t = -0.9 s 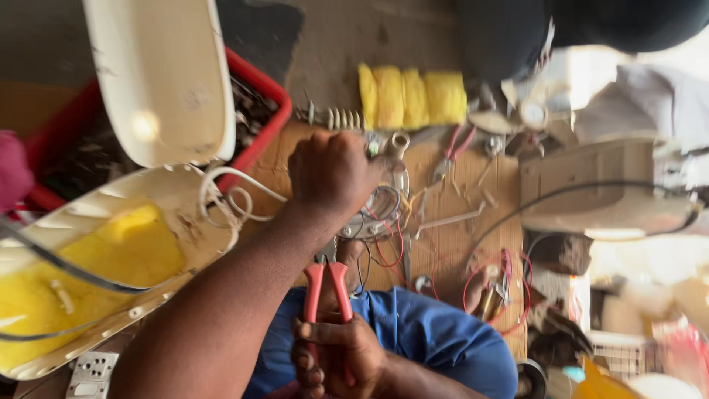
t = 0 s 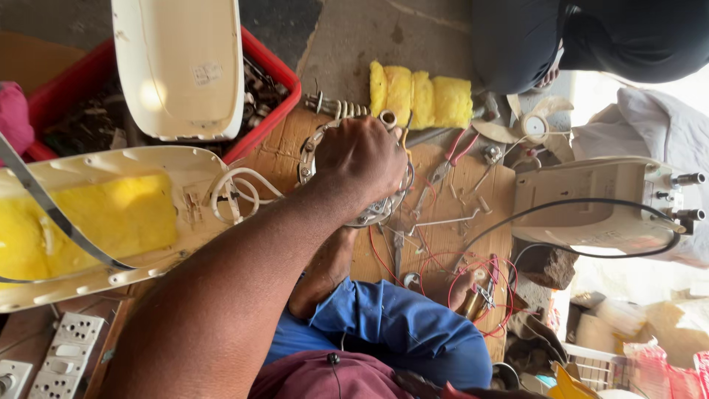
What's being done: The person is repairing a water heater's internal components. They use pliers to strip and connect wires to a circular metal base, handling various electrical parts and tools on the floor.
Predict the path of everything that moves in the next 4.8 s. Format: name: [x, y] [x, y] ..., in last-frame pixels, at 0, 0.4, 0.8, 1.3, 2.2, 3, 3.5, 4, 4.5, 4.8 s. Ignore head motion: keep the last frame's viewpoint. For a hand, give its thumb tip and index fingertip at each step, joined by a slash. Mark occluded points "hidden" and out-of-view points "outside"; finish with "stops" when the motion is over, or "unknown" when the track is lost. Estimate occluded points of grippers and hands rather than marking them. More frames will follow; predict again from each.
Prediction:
red-handled pliers: [443, 390] [473, 380] [461, 336] [453, 189] [428, 209] [430, 206] [417, 214] [411, 214] stops
round metal heater base with pipes and wires: [354, 174] [355, 174] [353, 176] [338, 166] [328, 164] [327, 164] [329, 166] [328, 165] [325, 161] [322, 156]
left hand: [401, 147]/[364, 151] [407, 133]/[381, 119] [391, 132]/[383, 121] [374, 121]/[375, 95] [367, 120]/[363, 102] [365, 120]/[364, 106] [366, 120]/[363, 103] [370, 111]/[363, 107] [377, 107]/[368, 106] [378, 102]/[368, 105]
right hand: [507, 376]/[495, 337] [510, 360]/[510, 336] [511, 317]/[508, 291] [508, 205]/[535, 139] [471, 216]/[498, 138] [480, 235]/[524, 187] [450, 270]/[478, 182] [410, 233]/[426, 165] [430, 249]/[444, 172] [442, 272]/[450, 179]

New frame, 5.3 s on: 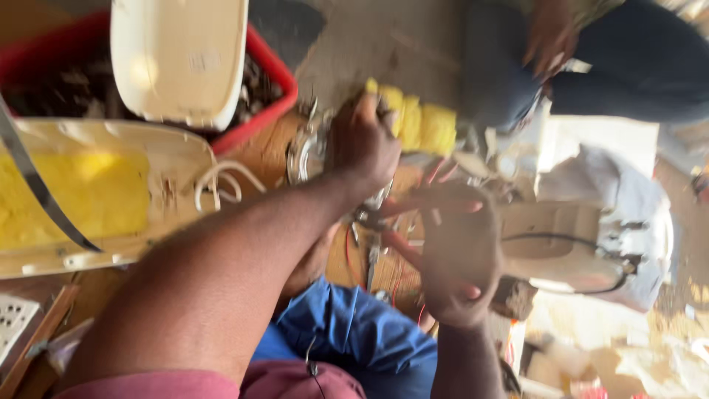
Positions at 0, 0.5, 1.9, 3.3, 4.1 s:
red-handled pliers: [410, 225] [420, 215] [366, 335] stops
round metal heater base with pipes and wires: [336, 161] [347, 150] [348, 156] [356, 163] [363, 159]
left hand: [395, 105]/[383, 98] [395, 132]/[390, 83] [305, 244]/[288, 234] [324, 185]/[329, 188] [331, 179]/[334, 180]
right hand: [455, 254]/[451, 178] [481, 247]/[481, 234] [342, 193]/[346, 174] [358, 198]/[357, 183] [356, 188]/[357, 166]

